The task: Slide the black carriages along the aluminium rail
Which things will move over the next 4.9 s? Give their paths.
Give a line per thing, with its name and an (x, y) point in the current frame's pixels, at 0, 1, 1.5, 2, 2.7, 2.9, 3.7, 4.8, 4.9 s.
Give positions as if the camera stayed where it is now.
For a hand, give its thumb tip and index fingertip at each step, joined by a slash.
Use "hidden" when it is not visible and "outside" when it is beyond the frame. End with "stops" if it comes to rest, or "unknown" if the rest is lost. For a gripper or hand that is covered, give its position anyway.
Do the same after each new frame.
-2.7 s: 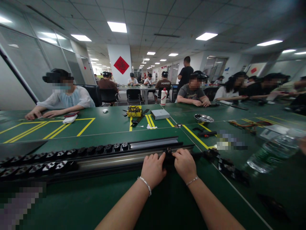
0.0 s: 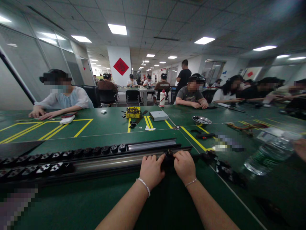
left hand: (163, 172)/(164, 155) (167, 171)/(167, 156) (167, 171)/(167, 156) (167, 171)/(167, 155) (167, 171)/(167, 156) (167, 171)/(168, 156) (169, 170)/(169, 159) (170, 170)/(171, 156) (171, 170)/(171, 156)

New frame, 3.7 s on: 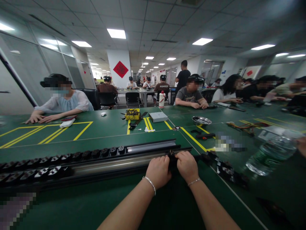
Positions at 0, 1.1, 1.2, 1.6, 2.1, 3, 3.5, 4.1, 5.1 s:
left hand: (169, 172)/(169, 160) (170, 172)/(170, 158) (170, 172)/(170, 158) (170, 172)/(170, 157) (171, 172)/(171, 157) (174, 170)/(173, 157) stops
right hand: (180, 158)/(175, 159) (182, 158)/(176, 158) (183, 159)/(176, 158) (184, 160)/(176, 157) (186, 160)/(177, 157) stops

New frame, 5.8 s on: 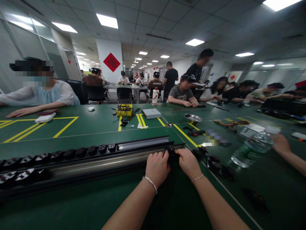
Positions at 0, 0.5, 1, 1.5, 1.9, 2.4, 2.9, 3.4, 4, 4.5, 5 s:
left hand: (168, 164)/(168, 153) (169, 164)/(170, 153) (170, 164)/(170, 153) (171, 164)/(170, 153) (172, 164)/(171, 152) (172, 164)/(171, 152) (172, 166)/(171, 152) (172, 165)/(171, 152) (172, 166)/(172, 152) stops

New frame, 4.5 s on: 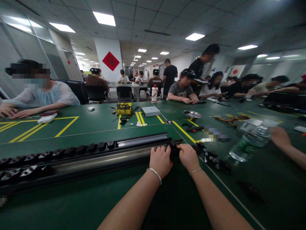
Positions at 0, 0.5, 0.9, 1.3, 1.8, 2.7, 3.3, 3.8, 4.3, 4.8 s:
black rail carriage: (174, 146) (174, 146) (174, 146) (175, 146) (175, 146) (176, 145) (177, 145) (178, 145) stops
right hand: (182, 150)/(176, 149) (182, 149)/(176, 149) (183, 149)/(176, 148) (183, 149)/(176, 148) (183, 149)/(177, 148) (180, 148)/(178, 148) (175, 146)/(178, 147) (175, 146)/(177, 145) (176, 145)/(178, 146) (179, 145)/(179, 144)

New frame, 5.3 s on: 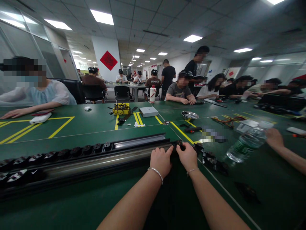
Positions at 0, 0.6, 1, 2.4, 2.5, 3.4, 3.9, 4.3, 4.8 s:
black rail carriage: (181, 145) (183, 145) (183, 145) (186, 145) stops
right hand: (179, 146)/(180, 146) (180, 145)/(181, 145) (181, 145)/(182, 145) (183, 145)/(184, 144) stops

